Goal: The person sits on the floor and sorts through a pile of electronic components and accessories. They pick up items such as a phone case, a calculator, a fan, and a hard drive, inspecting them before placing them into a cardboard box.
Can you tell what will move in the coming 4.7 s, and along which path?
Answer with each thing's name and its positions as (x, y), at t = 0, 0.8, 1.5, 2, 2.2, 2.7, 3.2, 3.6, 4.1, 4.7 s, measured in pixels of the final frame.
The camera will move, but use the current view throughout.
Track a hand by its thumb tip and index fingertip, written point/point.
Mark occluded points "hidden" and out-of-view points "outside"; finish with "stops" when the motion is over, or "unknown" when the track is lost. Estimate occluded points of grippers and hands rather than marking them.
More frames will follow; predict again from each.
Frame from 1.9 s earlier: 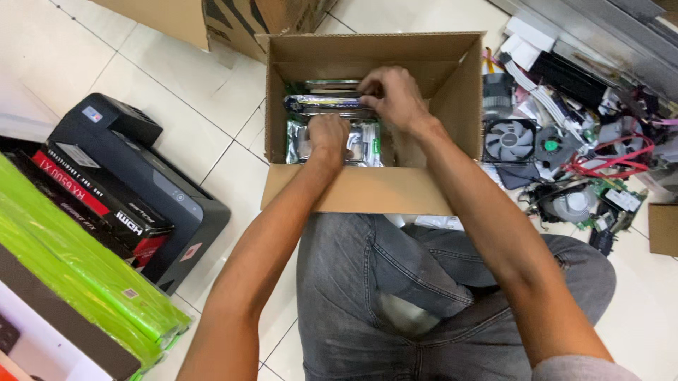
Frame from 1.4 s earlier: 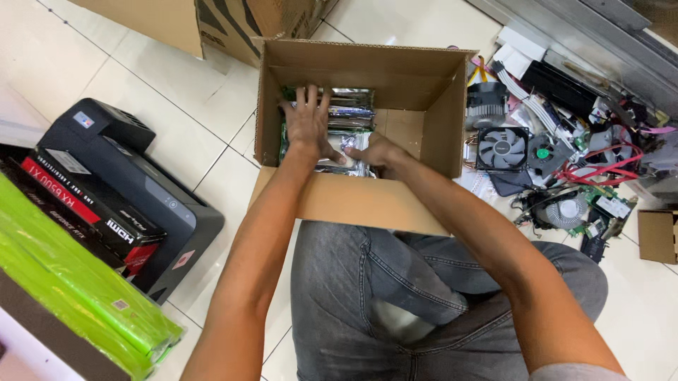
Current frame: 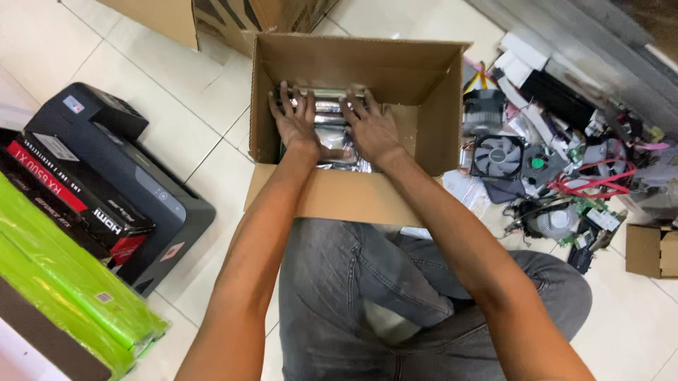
hard drive in silver anti-static bag: (333, 146) (334, 147) (329, 151) (329, 146) (329, 147) (329, 146) (331, 147) (303, 141) stops
left hand: (330, 160)/(311, 99) (342, 167)/(315, 95) (326, 167)/(313, 95) (330, 170)/(316, 98) (333, 173)/(317, 99) (332, 175)/(316, 98) (325, 163)/(318, 98) (368, 141)/(361, 122) (535, 248)/(533, 225) (547, 252)/(549, 196)
right hand: (347, 135)/(340, 109) (347, 128)/(352, 107) (334, 148)/(360, 153) (328, 161)/(352, 150) (327, 161)/(341, 152) (329, 159)/(357, 160) (333, 162)/(360, 168) (396, 186)/(400, 154) (591, 270)/(636, 254) (559, 239)/(574, 226)

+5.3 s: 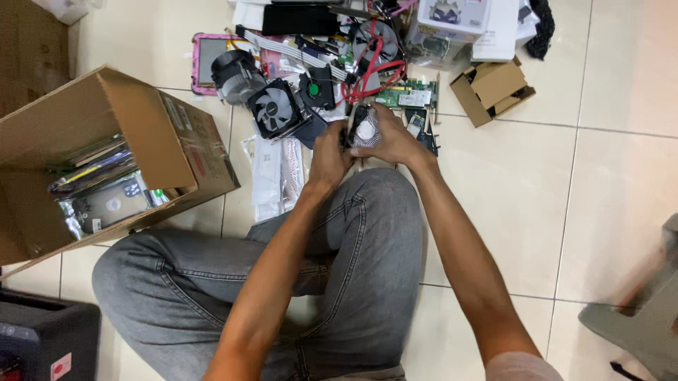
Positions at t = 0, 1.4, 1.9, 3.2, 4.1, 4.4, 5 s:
round finned CPU cooler with square black fan: (363, 129) (407, 113) (406, 116) (518, 145) (313, 151) (272, 162) (342, 158)
small coiled black cable: hidden hidden (319, 93) (461, 169) (478, 139) stops
left hand: (357, 154)/(353, 127) (410, 114)/(399, 82) (327, 107)/(332, 94) (486, 121)/(466, 146) (274, 145)/(290, 130) (232, 155)/(264, 151) (313, 158)/(319, 151)
right hand: (352, 161)/(371, 108) (399, 131)/(422, 75) (390, 148)/(424, 96) (542, 152)/(529, 150) (291, 211)/(340, 129) (256, 233)/(289, 149) (317, 206)/(368, 133)

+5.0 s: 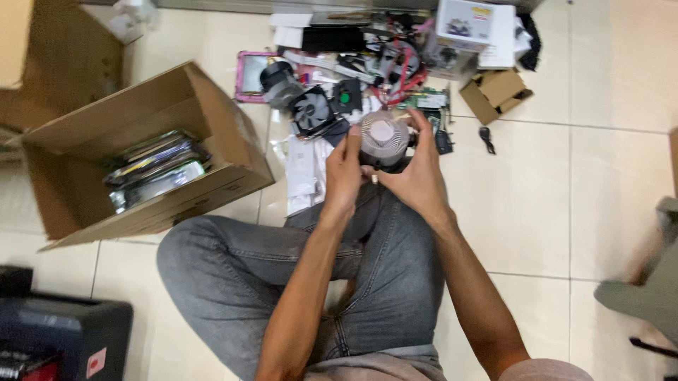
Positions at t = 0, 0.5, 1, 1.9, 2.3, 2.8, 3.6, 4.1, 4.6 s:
round finned CPU cooler with square black fan: (383, 138) (500, 158) (469, 153) (471, 163) stops
bunch of white plastic packets: (305, 171) (305, 171) (305, 171) (307, 159) (307, 174) (333, 211) (548, 183) (536, 197) (526, 144)
left hand: (363, 134)/(361, 135) (497, 145)/(480, 137) (450, 131)/(445, 124) (318, 175)/(290, 168) (321, 176)/(292, 169) (355, 216)/(334, 199) (540, 203)/(535, 155) (502, 225)/(511, 186) (517, 204)/(519, 182)
right hand: (367, 174)/(412, 108) (486, 181)/(532, 140) (454, 160)/(486, 134) (293, 165)/(325, 161) (290, 162)/(306, 169) (328, 191)/(324, 203) (509, 178)/(530, 149) (506, 197)/(516, 180) (495, 148)/(539, 151)

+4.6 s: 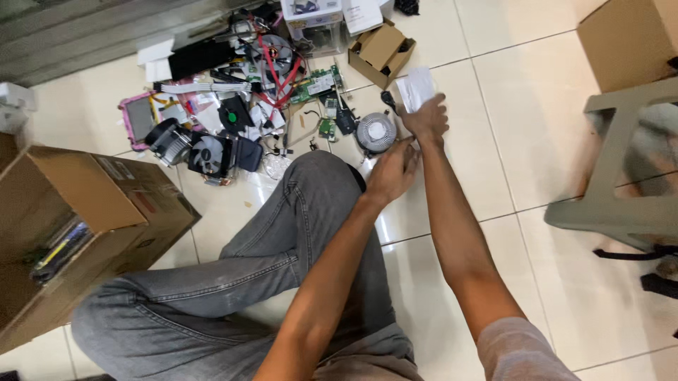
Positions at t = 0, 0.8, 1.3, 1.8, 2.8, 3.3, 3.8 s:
bunch of white plastic packets: (417, 91) (405, 107) stops
finned CPU cooler with round black fan: (168, 142) (168, 142) (162, 135) (128, 122) (438, 166) (436, 137) (425, 145)
left hand: (422, 156)/(420, 133) (287, 114)/(282, 101) (185, 123)/(127, 135) (140, 111)/(109, 129) (403, 153)/(432, 183) (433, 176)/(386, 130) (414, 190)/(385, 130)
right hand: (391, 104)/(437, 92) (281, 99)/(275, 82) (193, 139)/(184, 113) (196, 146)/(188, 111) (413, 184)/(462, 157) (466, 144)/(431, 137) (457, 154)/(390, 151)

